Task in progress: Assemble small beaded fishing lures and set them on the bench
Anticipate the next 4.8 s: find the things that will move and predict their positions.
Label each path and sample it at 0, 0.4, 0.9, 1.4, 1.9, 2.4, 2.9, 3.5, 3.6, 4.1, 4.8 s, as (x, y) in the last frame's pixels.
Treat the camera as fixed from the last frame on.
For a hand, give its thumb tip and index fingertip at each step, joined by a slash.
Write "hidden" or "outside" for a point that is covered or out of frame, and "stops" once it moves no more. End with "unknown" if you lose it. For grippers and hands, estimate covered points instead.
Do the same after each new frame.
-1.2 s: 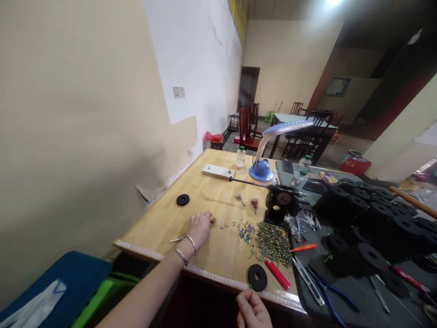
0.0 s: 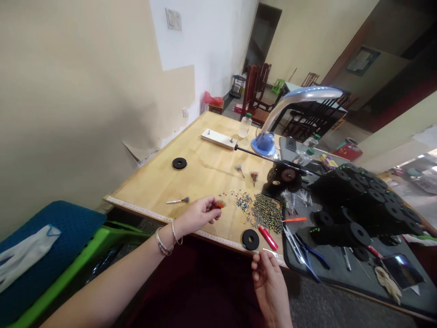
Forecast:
orange-tipped bristle bundle with dark stem: (218, 205) (216, 237) (215, 261) (217, 262) (215, 259) (212, 255) (214, 260) (217, 265) (216, 263) (215, 262) (210, 252)
left hand: (221, 212)/(221, 210) (221, 245)/(220, 242) (221, 268)/(217, 269) (223, 268)/(218, 271) (224, 265)/(218, 266) (217, 259)/(216, 263) (216, 263)/(217, 268) (219, 267)/(220, 273) (219, 268)/(220, 274) (219, 270)/(219, 274) (216, 257)/(218, 261)
right hand: (262, 252)/(263, 254) (256, 254)/(257, 260) (227, 259)/(226, 268) (225, 260)/(224, 267) (225, 261)/(224, 269) (224, 264)/(224, 276) (224, 262)/(223, 274) (227, 258)/(225, 267) (229, 257)/(228, 266) (229, 259)/(227, 269) (217, 275)/(221, 281)

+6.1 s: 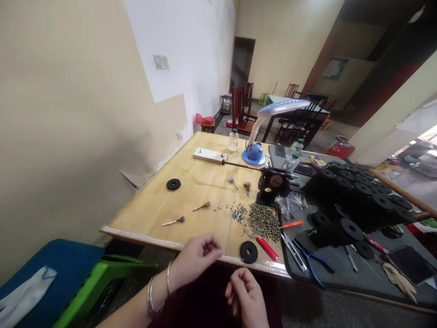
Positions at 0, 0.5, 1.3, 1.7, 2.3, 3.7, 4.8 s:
gray-tipped bristle bundle with white stem: (175, 221) (175, 221) (175, 221) (179, 221) (209, 286) (205, 278) (209, 283)
left hand: (220, 248)/(218, 249) (228, 265)/(221, 272) (216, 270)/(216, 276) (176, 224)/(184, 217) (215, 282)/(213, 287) (216, 279)/(211, 286) (213, 284)/(213, 294)
right hand: (233, 272)/(232, 283) (236, 275)/(230, 276) (217, 273)/(217, 279) unknown

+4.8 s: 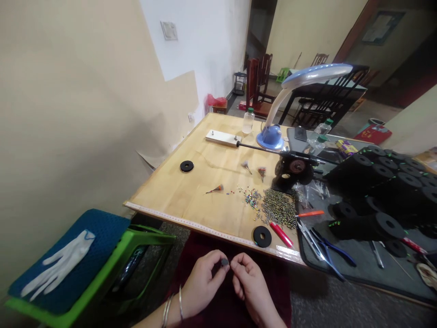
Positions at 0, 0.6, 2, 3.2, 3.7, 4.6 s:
gray-tipped bristle bundle with white stem: (224, 262) (224, 260) (214, 256) (222, 264) (225, 269) (222, 259)
left hand: (228, 263)/(227, 271) (228, 266)/(228, 273) (228, 261)/(229, 260) (231, 262)/(223, 264) (234, 266)/(223, 270) (232, 258)/(228, 263)

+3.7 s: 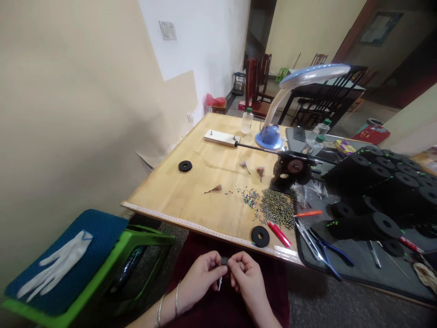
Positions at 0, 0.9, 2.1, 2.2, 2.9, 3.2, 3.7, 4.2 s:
gray-tipped bristle bundle with white stem: (223, 269) (219, 259) (223, 264) (224, 265) (222, 262) (218, 263) (216, 253) (201, 241)
left hand: (231, 266)/(220, 270) (230, 258)/(226, 264) (223, 263)/(227, 269) (224, 264)/(227, 270) (224, 265)/(225, 270) (227, 264)/(228, 270) (222, 250)/(227, 250) (214, 242)/(214, 245)
right hand: (228, 257)/(231, 266) (232, 256)/(234, 266) (229, 257)/(231, 270) (230, 256)/(230, 267) (235, 254)/(236, 263) (231, 256)/(233, 265) (229, 273)/(230, 275) (233, 265)/(235, 271)

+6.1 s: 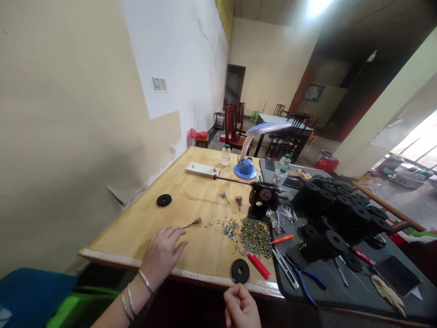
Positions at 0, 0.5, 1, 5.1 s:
left hand: (185, 241)/(187, 236) (227, 263)/(230, 267) (237, 315)/(249, 298) (251, 239)/(254, 242)
right hand: (227, 290)/(227, 301) (243, 284)/(241, 290) (261, 268)/(261, 271) unknown

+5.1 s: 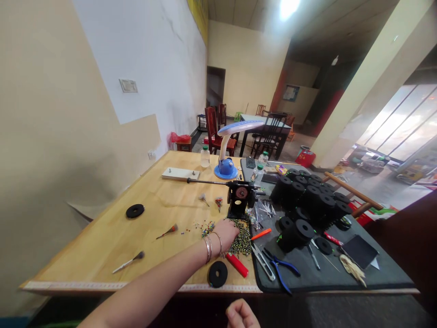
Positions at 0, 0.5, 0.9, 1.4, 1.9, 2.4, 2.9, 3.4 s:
small bead: hidden hidden hidden (197, 286) (188, 293) stops
left hand: (231, 238)/(234, 241) (238, 240)/(239, 233) (230, 233)/(232, 236) (198, 280)/(200, 287) (189, 283)/(193, 293) stops

